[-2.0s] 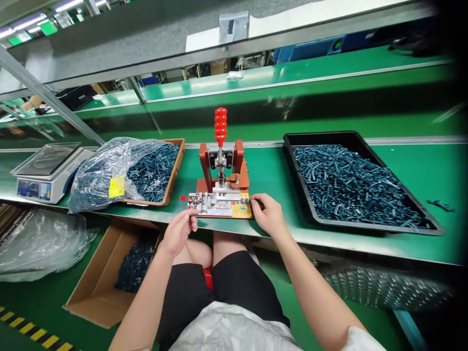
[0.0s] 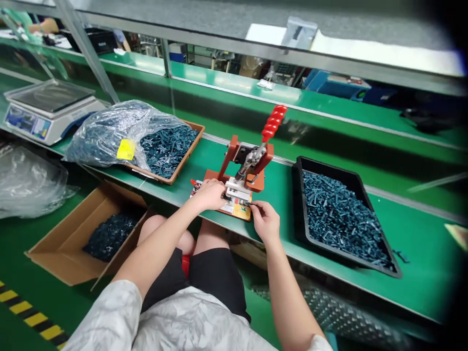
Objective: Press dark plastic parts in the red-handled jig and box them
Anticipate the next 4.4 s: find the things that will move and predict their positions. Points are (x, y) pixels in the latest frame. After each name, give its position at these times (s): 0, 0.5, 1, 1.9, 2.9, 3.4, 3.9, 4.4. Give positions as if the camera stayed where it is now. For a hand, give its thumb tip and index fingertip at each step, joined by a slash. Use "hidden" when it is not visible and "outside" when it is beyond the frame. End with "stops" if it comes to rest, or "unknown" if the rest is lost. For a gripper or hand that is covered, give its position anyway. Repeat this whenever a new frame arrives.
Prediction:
large red ribbed press lever: (273, 123) (273, 123) (273, 123) (273, 123) (296, 113) (265, 133) (270, 120) (270, 120)
left hand: (224, 200)/(225, 198) (225, 201)/(227, 198) (224, 202)/(227, 202) (202, 182)/(203, 168) (303, 127)/(303, 112) (280, 127)/(274, 131) (210, 181)/(212, 179) (189, 172)/(186, 187)
right hand: (252, 205)/(250, 204) (231, 197)/(230, 193) (228, 201)/(230, 200) (231, 199)/(229, 198) (236, 198)/(230, 193) (236, 200)/(229, 196) (231, 198)/(225, 190) (230, 196)/(225, 191)

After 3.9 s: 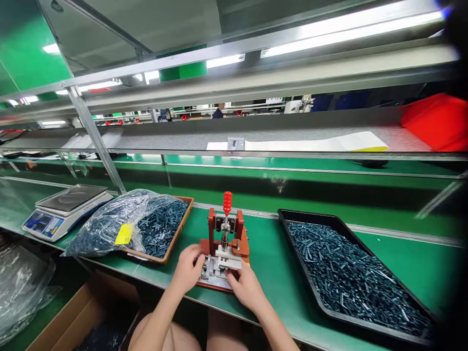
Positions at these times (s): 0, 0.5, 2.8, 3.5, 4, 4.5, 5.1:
small dark plastic piece: hidden hidden (160, 234) (157, 231) (204, 250) (212, 256) (215, 263)
dark plastic strip: hidden hidden (328, 261) (274, 266) (255, 278) (255, 278) (250, 276)
left hand: (203, 254)/(205, 252) (183, 247)/(181, 264) (163, 236)/(164, 235) (161, 232)/(158, 232) (207, 254)/(206, 244) (214, 259)/(217, 258) (216, 265)/(219, 268)
right hand: (228, 271)/(221, 262) (227, 269)/(222, 263) (322, 253)/(326, 259) (274, 267)/(271, 263) (255, 280)/(252, 282) (257, 279)/(251, 280) (255, 277)/(249, 275)

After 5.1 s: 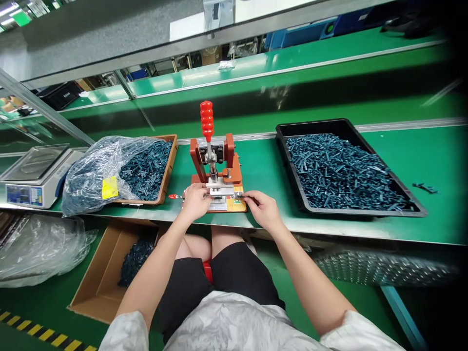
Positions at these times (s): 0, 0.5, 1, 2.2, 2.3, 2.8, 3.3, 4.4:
large red ribbed press lever: (207, 120) (207, 120) (207, 120) (207, 120) (207, 120) (207, 120) (211, 172) (205, 121)
small red-tipped toggle clamp: (173, 196) (173, 196) (173, 196) (173, 196) (173, 196) (191, 199) (177, 201) (185, 196)
dark plastic strip: (242, 197) (232, 196) (219, 198) hidden hidden hidden hidden hidden
left hand: (209, 196)/(212, 197) (217, 202)/(214, 197) (217, 202)/(215, 195) (168, 177)/(172, 166) (175, 174)/(171, 161) (176, 168)/(182, 153) (218, 183)/(222, 170) (174, 188)/(175, 203)
right hand: (246, 197)/(241, 196) (233, 197)/(231, 196) (221, 195)/(214, 190) (226, 194)/(219, 191) (227, 193)/(219, 190) (225, 197)/(217, 188) (226, 198)/(220, 194) (223, 195)/(217, 191)

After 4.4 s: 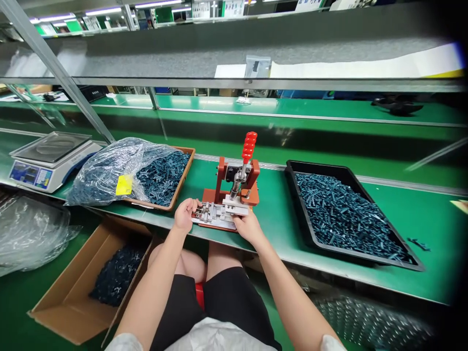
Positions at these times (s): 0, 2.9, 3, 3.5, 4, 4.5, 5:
small red-tipped toggle clamp: (197, 207) (187, 204) stops
small dark plastic piece: hidden hidden (157, 183) (220, 211) (223, 213) hidden hidden
dark plastic strip: hidden (340, 214) (316, 215) (258, 215) (252, 216) hidden hidden
right hand: (233, 213)/(227, 209) (340, 210)/(334, 209) (318, 214)/(315, 213) (257, 214)/(255, 213) (255, 217)/(250, 213) (231, 212)/(226, 207) (232, 213)/(227, 207)

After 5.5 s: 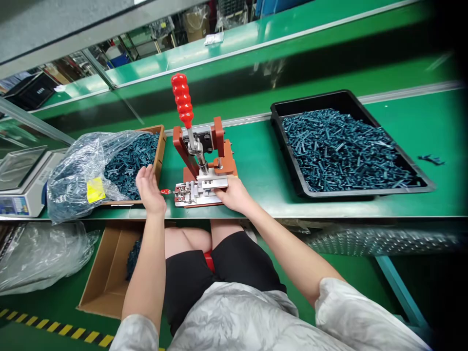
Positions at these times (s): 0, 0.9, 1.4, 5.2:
large red ribbed press lever: (182, 99) (174, 92) hidden (176, 106)
left hand: (153, 178)/(155, 164) (178, 97)/(185, 65) unknown

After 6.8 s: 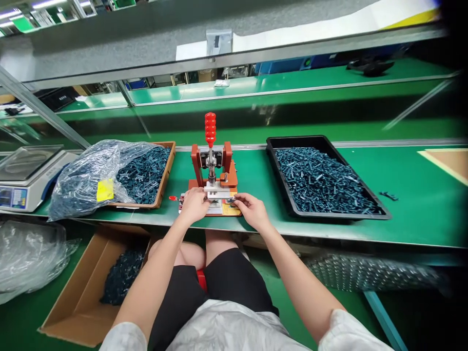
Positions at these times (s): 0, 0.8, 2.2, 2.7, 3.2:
large red ribbed press lever: (211, 129) (211, 129) (211, 129) (211, 129) (215, 151)
left hand: (209, 198)/(209, 200) (212, 207)/(211, 202) (206, 189)/(201, 175) (196, 172)/(199, 144) (224, 151)/(239, 131)
right hand: (235, 201)/(233, 199) (218, 200)/(211, 196) (224, 198)/(217, 194) (219, 201)/(213, 195) unknown

